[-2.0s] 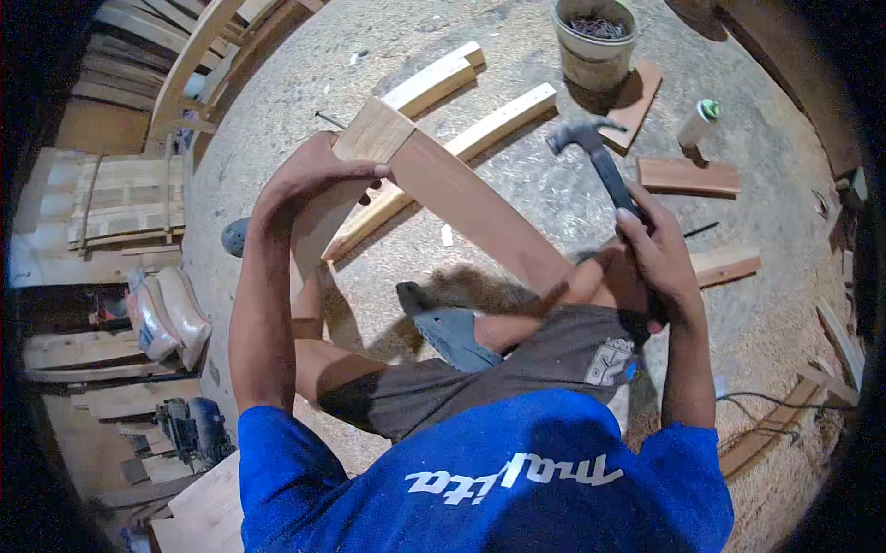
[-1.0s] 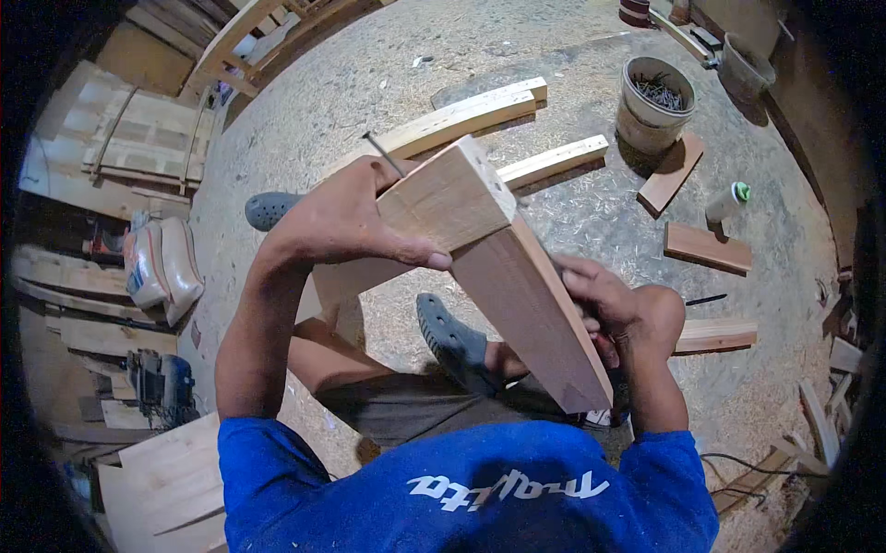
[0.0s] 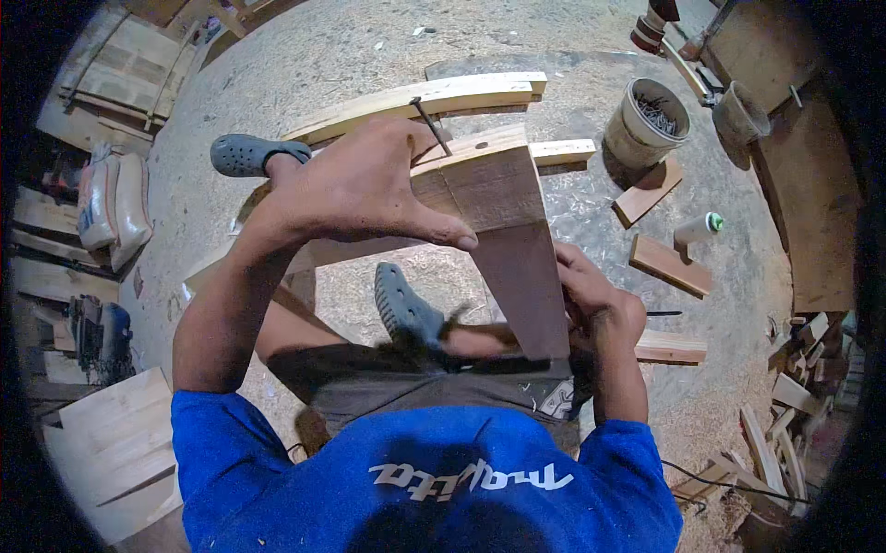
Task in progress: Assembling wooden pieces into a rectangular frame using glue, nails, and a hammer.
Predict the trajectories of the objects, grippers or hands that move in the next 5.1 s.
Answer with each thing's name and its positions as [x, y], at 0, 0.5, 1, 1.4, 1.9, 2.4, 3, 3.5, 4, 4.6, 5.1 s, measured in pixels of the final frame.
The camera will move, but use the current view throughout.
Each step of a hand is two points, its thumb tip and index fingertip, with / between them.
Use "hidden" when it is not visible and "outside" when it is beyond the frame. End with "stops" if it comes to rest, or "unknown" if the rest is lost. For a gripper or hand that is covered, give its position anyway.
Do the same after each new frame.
claw hammer: [559, 207] [543, 143] [569, 167] [803, 313] [766, 300] [590, 230] [667, 408] [651, 421] stops
curved wooden beam with attached block: [374, 221] [351, 223] [347, 225] [348, 219] [348, 222] [344, 226] [342, 183] [336, 173] [322, 193] [351, 201] [361, 210]
left hand: [447, 243]/[433, 168] [474, 222]/[456, 181] [481, 218]/[456, 186] [490, 217]/[470, 186] [479, 213]/[467, 189] [498, 220]/[472, 191] [467, 162]/[430, 132] [380, 6]/[389, 51] [160, 108]/[181, 100] [189, 186]/[206, 192] [247, 255]/[230, 232]
right hand: [535, 262]/[517, 243] [521, 201]/[538, 149] [558, 197]/[569, 159] [811, 252]/[808, 234] [708, 257]/[728, 209] [675, 272]/[672, 230] [653, 421]/[666, 418] [575, 308]/[590, 287] [440, 266]/[438, 208] [463, 193]/[460, 179] [659, 271]/[660, 265]

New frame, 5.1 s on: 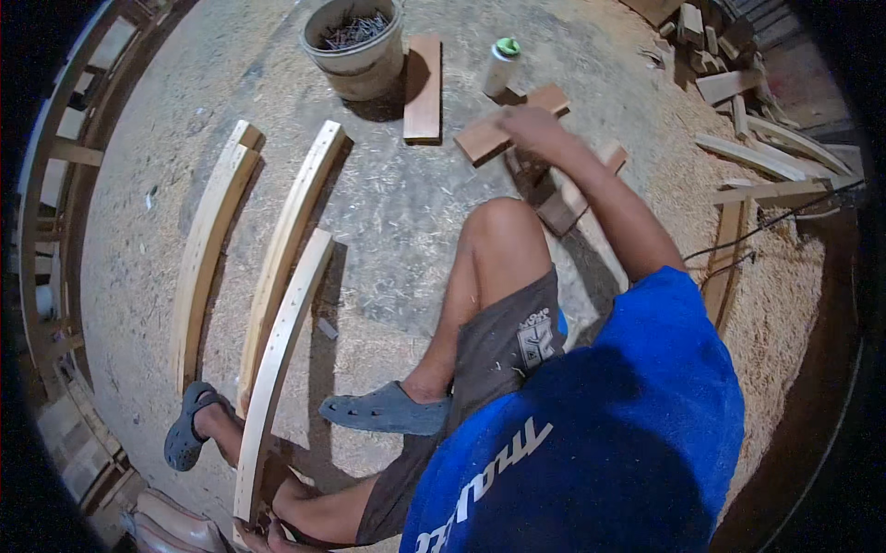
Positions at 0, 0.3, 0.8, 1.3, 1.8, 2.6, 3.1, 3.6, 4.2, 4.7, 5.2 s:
curved wooden beam with attached block: [274, 362] [280, 362] [264, 391] stops
short reddish wooden block with knot: [574, 196] [588, 194] [489, 170] [325, 267] [300, 297] [333, 324] [477, 106] [512, 90] stops
short reddish wooden block: [422, 90] [422, 90] [422, 90] [422, 90] [422, 90] [422, 90] [422, 90] [427, 86] [395, 176] [363, 294] [382, 321]
white glue bottle with green cap: [500, 68] [500, 68] [500, 68] [500, 68] [506, 64] [331, 159] [617, 92] [662, 169] [622, 161] [560, 154] [447, 290]
left hand: [264, 493]/[240, 490] [263, 489]/[234, 493] [356, 330]/[329, 305] [280, 253]/[293, 243] [250, 303]/[257, 276] [332, 329]/[308, 320] [401, 143]/[398, 137] [441, 137]/[396, 114] [351, 294]/[399, 236] [396, 288]/[359, 261] [417, 302]/[389, 287]
right hand: [509, 138]/[504, 130] [589, 182]/[582, 167] [523, 151]/[473, 158] [392, 186]/[383, 181] [498, 80]/[498, 68] [334, 113]/[334, 105] [602, 78]/[602, 76] [656, 155]/[655, 152] [616, 142]/[605, 144] [638, 93]/[478, 36] [546, 176]/[399, 194]

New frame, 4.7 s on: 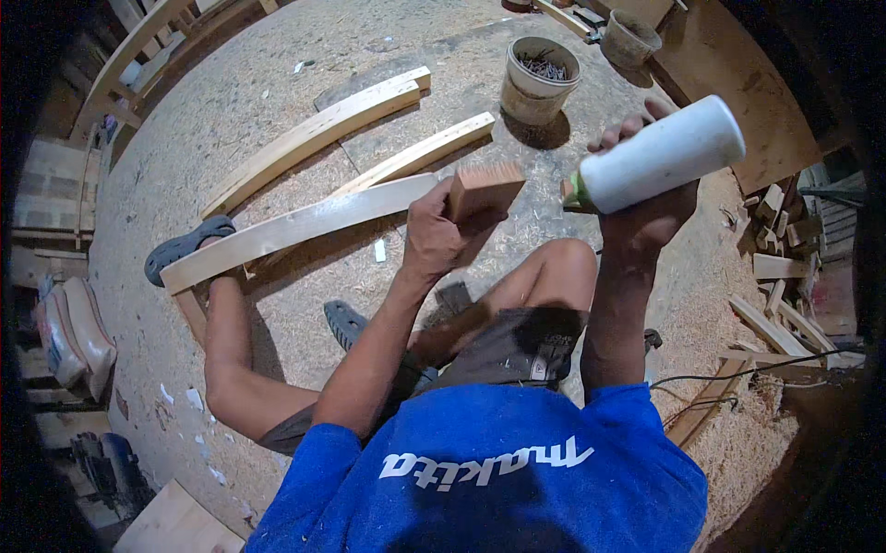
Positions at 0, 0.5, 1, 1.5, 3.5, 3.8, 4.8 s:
curved wooden beam with attached block: [302, 228] [302, 228] [302, 228] [302, 228] [319, 160] [331, 157] [347, 162]
short reddish wooden block: [480, 205] [480, 229] [493, 218] [410, 210] [424, 173] [423, 171] [433, 170]
white glue bottle with green cap: [658, 156] [590, 170] [637, 171] [673, 298] [679, 280] stops
left hand: [501, 218]/[485, 189] [507, 237]/[494, 218] [500, 240]/[486, 208] [403, 182]/[385, 184] [340, 187]/[294, 159] [348, 183]/[304, 158] [390, 165]/[376, 127]
right hand: [698, 157]/[644, 101] [646, 168]/[586, 132] [678, 174]/[634, 140] [668, 307]/[676, 291] [438, 180]/[433, 162] [434, 173]/[431, 159] [432, 168]/[428, 157]

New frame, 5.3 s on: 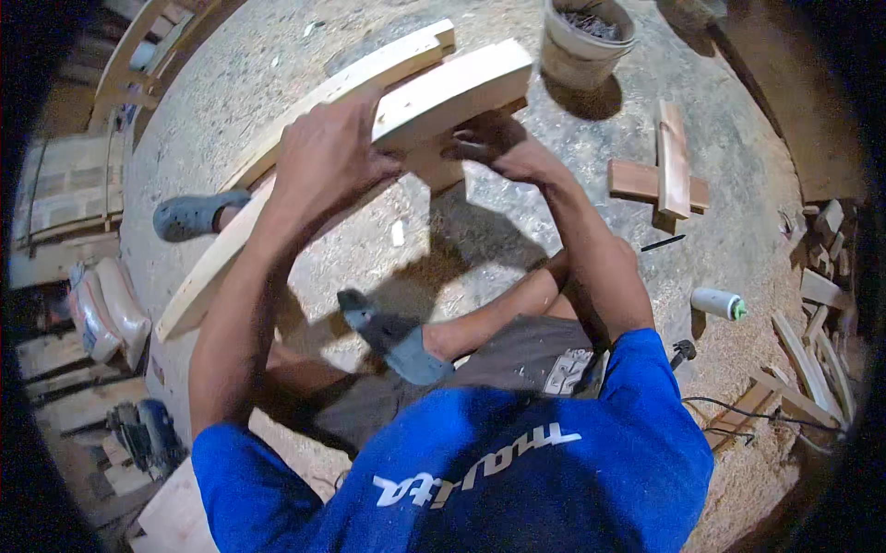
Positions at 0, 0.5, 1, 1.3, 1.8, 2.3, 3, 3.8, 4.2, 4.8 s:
curved wooden beam with attached block: [321, 159] [355, 169] [351, 176] [346, 175] [345, 176] [352, 172] [362, 166] [325, 180] [334, 173] [335, 174]
short reddish wooden block: [436, 163] [439, 154] [430, 152] [428, 152] [429, 155] hidden hidden [423, 159] [425, 152] [422, 150]
left hand: [387, 166]/[368, 109] [392, 172]/[367, 132] [390, 184]/[365, 140] stops
right hand: [449, 149]/[446, 131] [611, 7]/[614, 5] [598, 20]/[601, 19] [605, 9]/[609, 10] outside outside [586, 16]/[597, 14] outside [586, 4]/[585, 4] [600, 15]/[605, 12]

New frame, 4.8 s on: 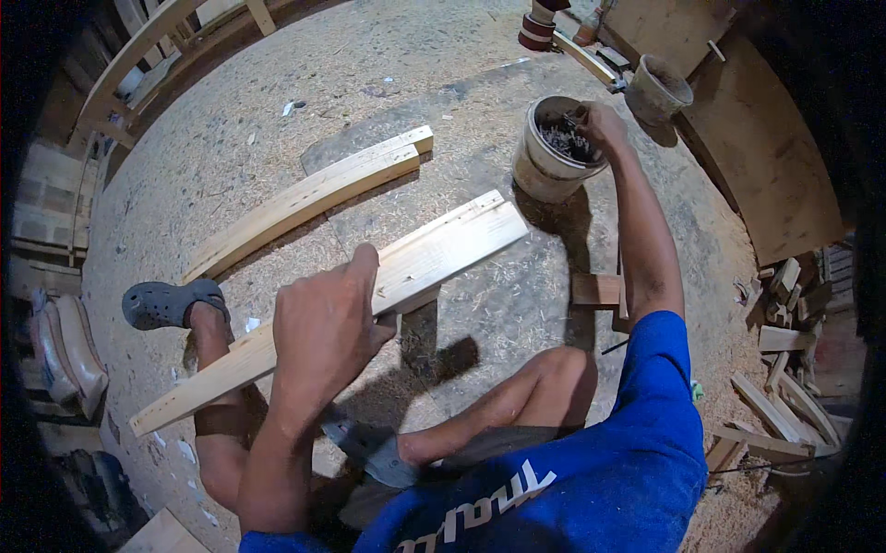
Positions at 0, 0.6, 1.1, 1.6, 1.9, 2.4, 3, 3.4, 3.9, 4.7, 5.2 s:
claw hammer: hidden hidden [590, 525] [590, 525] hidden hidden hidden hidden [615, 447] [529, 325] [496, 318]
curved wooden beam with attached block: [327, 307] [293, 329] [272, 340] [272, 338] [259, 335] [266, 326] [268, 335] [260, 313] [280, 288] [264, 318] [262, 314]
short reddish wooden block: [418, 300] [413, 316] [408, 318] [413, 318] [411, 313] [416, 314] [415, 316] [435, 295] [411, 297] [420, 304] [410, 298]
long metal nail: hidden [575, 139] [391, 249] [365, 261] [364, 235] [403, 229] [398, 236] hidden hidden hidden hidden
long metal nail: hidden hidden [401, 274] [410, 240] [417, 214] [432, 161] [418, 264] hidden hidden hidden hidden
left hand: [389, 322]/[362, 279] [396, 305]/[369, 266] [387, 294]/[377, 268] [382, 281]/[381, 271] [398, 275]/[392, 251] [387, 262]/[384, 237] [391, 289]/[376, 254] [409, 293]/[383, 230] [364, 279]/[351, 208] [369, 295]/[357, 230] [366, 294]/[348, 226]
right hand: [585, 122]/[589, 118] [581, 151]/[577, 147] [426, 258]/[431, 243] [392, 253]/[394, 231] [387, 244]/[389, 223] [445, 202]/[443, 186] [430, 249]/[423, 224] [440, 255]/[444, 233] [617, 455]/[627, 452] [562, 340]/[548, 316] [534, 333]/[520, 308]

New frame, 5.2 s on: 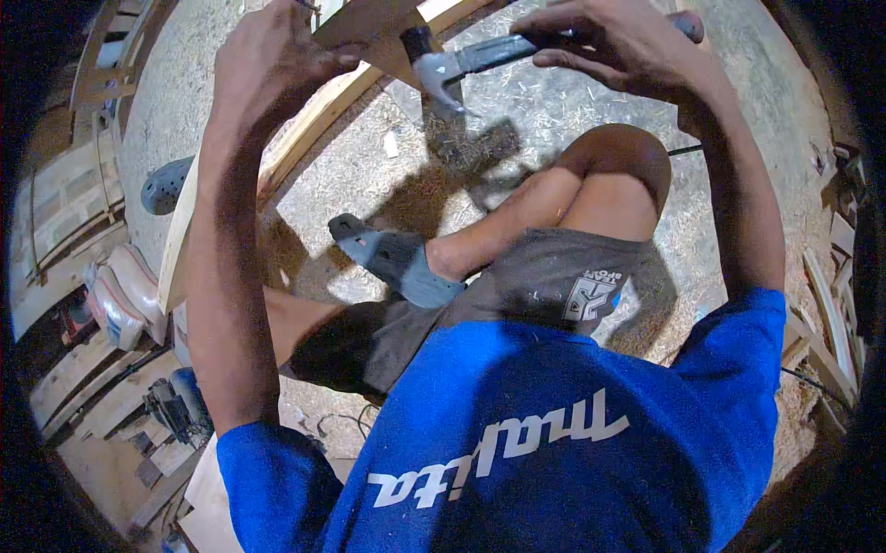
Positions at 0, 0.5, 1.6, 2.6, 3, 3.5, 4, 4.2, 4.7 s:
claw hammer: [505, 50] [547, 34] outside [820, 132] outside outside hidden hidden hidden
curved wooden beam with attached block: [228, 111] [228, 107] [252, 123] [259, 113] [260, 121] [247, 117] [249, 121] stops
short reddish wooden block: [399, 53] [413, 51] [400, 61] [411, 61] [409, 67] [411, 54] [413, 56] [409, 60] [404, 64]
left hand: [341, 56]/outside [338, 55]/[299, 18] [366, 46]/[328, 19] [380, 41]/[341, 2] [364, 46]/[326, 15] [374, 34]/[337, 9] [345, 37]/[308, 32] [352, 33]/[321, 27] [360, 51]/[320, 37]
right hand: [556, 57]/[535, 35] [545, 44]/[535, 27] outside unknown

